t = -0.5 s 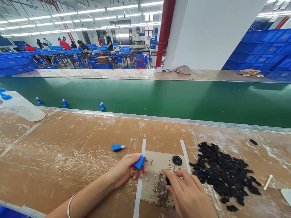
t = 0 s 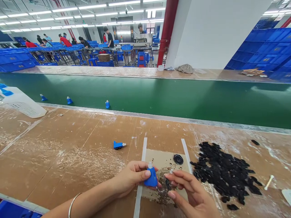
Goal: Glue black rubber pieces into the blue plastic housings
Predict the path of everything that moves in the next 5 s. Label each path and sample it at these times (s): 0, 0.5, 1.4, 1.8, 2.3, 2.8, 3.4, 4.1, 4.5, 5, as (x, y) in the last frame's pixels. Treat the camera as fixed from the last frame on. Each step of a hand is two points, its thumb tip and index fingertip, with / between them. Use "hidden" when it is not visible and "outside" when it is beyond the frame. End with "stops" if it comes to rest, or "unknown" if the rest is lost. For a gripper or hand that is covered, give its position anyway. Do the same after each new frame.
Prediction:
blue plastic housing: (151, 176) (152, 184) (159, 183) (151, 168) (116, 159) (93, 153) stops
blue plastic housing: (108, 105) (108, 105) (108, 105) (108, 105) (108, 105) (108, 105) (153, 112) (149, 147) stops
black rubber piece: (168, 183) (160, 185) hidden hidden hidden hidden hidden hidden hidden hidden
black rubber piece: (233, 207) (233, 207) (233, 207) (233, 207) hidden hidden (237, 198) (207, 203) (210, 201) (209, 197)
left hand: (152, 173)/(158, 172) (153, 180)/(160, 182) (154, 175)/(160, 175) (150, 164)/(155, 159) (113, 143)/(117, 140) (128, 112)/(124, 106) (148, 115)/(146, 113) (144, 146)/(142, 141) (145, 148)/(143, 144) (145, 150)/(144, 144)
right hand: (171, 189)/(172, 173) (164, 190)/(163, 178) (158, 207)/(157, 184) (249, 213)/(244, 201) (240, 203)/(232, 199) (236, 207)/(232, 198) (252, 204)/(245, 197) (209, 209)/(205, 197) (212, 202)/(207, 199) (214, 209)/(214, 195)

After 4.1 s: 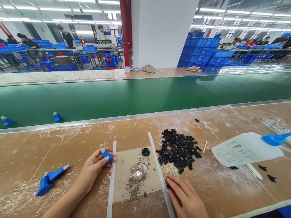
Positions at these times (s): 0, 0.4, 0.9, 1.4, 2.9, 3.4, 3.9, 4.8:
blue plastic housing: (107, 156) (107, 158) (107, 158) (107, 159) (108, 160) (111, 167) (113, 172) (117, 188)
black rubber piece: (169, 187) (170, 184) (170, 181) (164, 181) (162, 184) (138, 177) (135, 180) hidden
left hand: (110, 156)/(110, 150) (111, 157)/(111, 153) (111, 159)/(112, 153) (111, 160)/(112, 153) (112, 161)/(113, 153) (115, 168)/(117, 159) (115, 174)/(119, 163) (116, 192)/(122, 174)
right hand: (170, 191)/(167, 181) (170, 184)/(169, 183) (174, 188)/(173, 177) (169, 185)/(164, 178) (164, 188)/(160, 178) (143, 180)/(133, 166) (138, 182)/(132, 168) (124, 198)/(117, 191)

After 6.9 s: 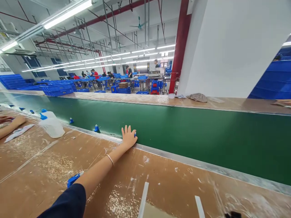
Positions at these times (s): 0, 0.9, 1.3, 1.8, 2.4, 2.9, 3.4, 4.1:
blue plastic housing: (135, 134) (114, 131) (140, 172) (144, 196) (140, 191) (144, 209) outside outside
blue plastic housing: (96, 128) hidden hidden (137, 201) (134, 197) (134, 200) stops
blue plastic housing: (71, 121) hidden hidden (140, 196) (135, 193) stops
left hand: (137, 136)/(135, 131) (117, 128)/(117, 130) (139, 174)/(144, 176) (144, 203)/(150, 180) (141, 198)/(142, 183) outside/(146, 194) outside/(155, 212) outside/(158, 206)

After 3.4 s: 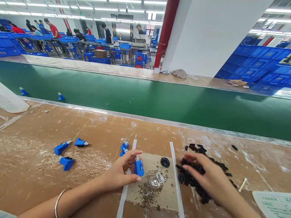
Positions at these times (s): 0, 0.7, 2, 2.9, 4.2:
blue plastic housing: (139, 167) (142, 170) (142, 178) (82, 124) (82, 124)
black rubber piece: (184, 162) (154, 183) hidden hidden hidden
black rubber piece: hidden hidden hidden (189, 171) (171, 191)
left hand: (140, 180)/(141, 155) (143, 182)/(143, 151) (144, 191)/(149, 166) (125, 156)/(130, 149) (124, 155)/(128, 150)
right hand: (185, 164)/(183, 155) (159, 187)/(153, 176) (150, 203)/(144, 185) (190, 170)/(187, 169) (170, 199)/(168, 192)

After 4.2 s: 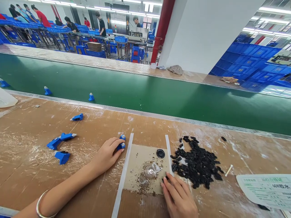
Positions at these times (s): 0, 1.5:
blue plastic housing: (121, 146) (136, 177)
black rubber piece: (165, 179) (143, 177)
left hand: (121, 148)/(125, 143) (134, 181)/(140, 163)
right hand: (164, 186)/(163, 180) (147, 180)/(147, 164)

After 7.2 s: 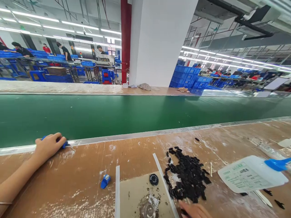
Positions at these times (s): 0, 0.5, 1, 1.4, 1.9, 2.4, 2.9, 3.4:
blue plastic housing: (63, 143) outside outside outside outside outside outside outside
blue plastic housing: (45, 139) (72, 217) outside outside stops
left hand: (64, 137)/(61, 143) outside outside outside outside outside outside outside

